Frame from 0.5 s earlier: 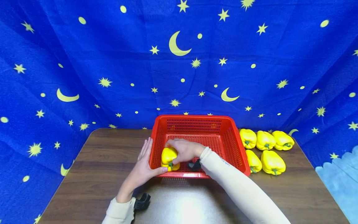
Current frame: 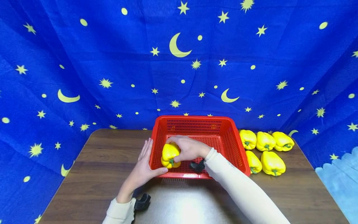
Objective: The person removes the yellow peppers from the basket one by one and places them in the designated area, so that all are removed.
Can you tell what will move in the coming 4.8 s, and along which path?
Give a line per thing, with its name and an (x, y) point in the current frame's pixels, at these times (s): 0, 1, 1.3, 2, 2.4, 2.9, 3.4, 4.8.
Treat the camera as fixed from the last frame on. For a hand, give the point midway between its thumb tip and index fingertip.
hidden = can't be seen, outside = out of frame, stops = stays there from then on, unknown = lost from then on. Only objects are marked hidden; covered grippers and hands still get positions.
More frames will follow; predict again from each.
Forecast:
yellow bell pepper: (171, 156) (183, 151) (189, 150) (206, 150) (218, 150) (231, 151) (242, 153) (275, 155)
right hand: (168, 153) (182, 148) (188, 148) (206, 148) (219, 148) (232, 149) (243, 151) (278, 154)

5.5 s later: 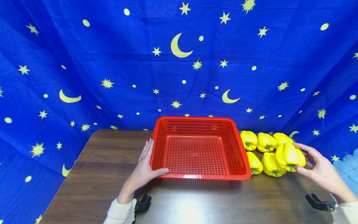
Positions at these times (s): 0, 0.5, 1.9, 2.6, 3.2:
yellow bell pepper: (290, 157) (298, 158) (298, 165) stops
right hand: (293, 155) (300, 156) (297, 162) (296, 164) (294, 163)

